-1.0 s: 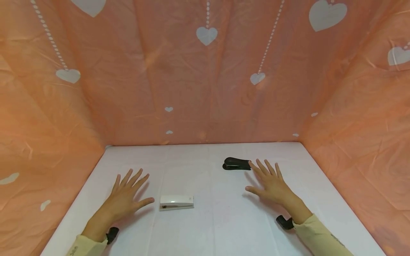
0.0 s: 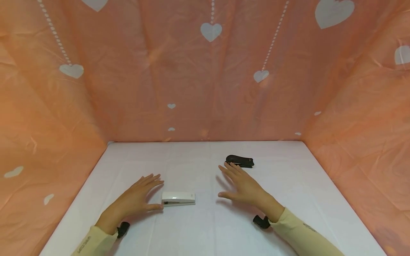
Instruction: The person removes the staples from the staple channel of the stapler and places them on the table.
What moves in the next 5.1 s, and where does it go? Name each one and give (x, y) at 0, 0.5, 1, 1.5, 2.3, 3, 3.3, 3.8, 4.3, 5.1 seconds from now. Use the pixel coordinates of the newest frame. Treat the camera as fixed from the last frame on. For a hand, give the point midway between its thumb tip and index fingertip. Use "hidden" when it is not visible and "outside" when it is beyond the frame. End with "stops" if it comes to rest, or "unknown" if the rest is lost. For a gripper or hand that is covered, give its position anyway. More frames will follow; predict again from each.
left hand: (161, 195) (162, 201) (162, 203) (162, 203) (162, 204) (163, 204) (163, 200) (162, 205) stops
right hand: (217, 181) (200, 188) (186, 195) (176, 199) (169, 200) (171, 200) (171, 197) (179, 193) (188, 194) (200, 193)

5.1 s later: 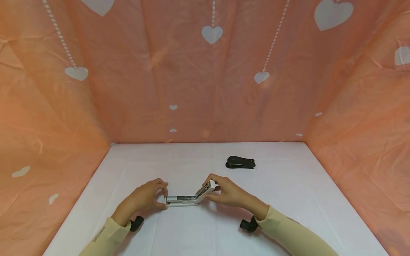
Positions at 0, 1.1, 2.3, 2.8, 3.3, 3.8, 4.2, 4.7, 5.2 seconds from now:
right hand: (202, 193) (209, 197) (181, 202) (178, 205) (175, 205) (175, 203) (173, 201) (172, 199) (171, 197)

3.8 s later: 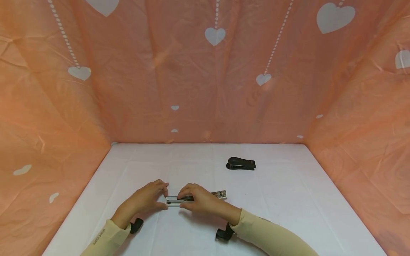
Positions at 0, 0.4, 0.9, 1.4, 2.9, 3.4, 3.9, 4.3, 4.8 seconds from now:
silver strip of staples: (172, 198) (173, 198) (173, 199) (173, 197) (181, 209) (182, 212) stops
right hand: (176, 203) (174, 201) (173, 199) (172, 197) (182, 208) (182, 212) (184, 212) stops

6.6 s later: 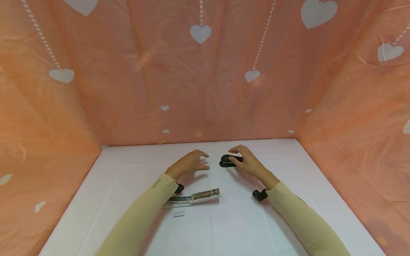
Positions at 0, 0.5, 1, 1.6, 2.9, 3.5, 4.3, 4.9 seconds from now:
left hand: (206, 163) (215, 163) (218, 166) stops
right hand: (227, 155) (225, 157) (225, 159) (225, 161) (225, 159) (230, 155) (243, 151) (251, 150)

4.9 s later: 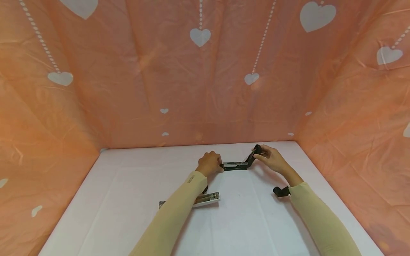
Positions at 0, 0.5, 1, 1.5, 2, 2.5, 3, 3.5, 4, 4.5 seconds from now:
right hand: (251, 153) (257, 154) (259, 157) (259, 157) (260, 149) (253, 150) (240, 157) (231, 163) (227, 167) (226, 167)

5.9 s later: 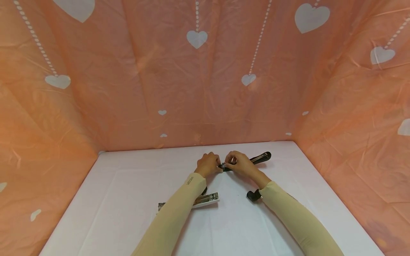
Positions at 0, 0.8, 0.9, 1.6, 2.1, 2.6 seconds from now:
silver strip of staples: (224, 165) (224, 164) (224, 164) (229, 167) (230, 174) (230, 177)
right hand: (223, 164) (223, 164) (224, 163) (228, 167) (229, 173) (228, 177)

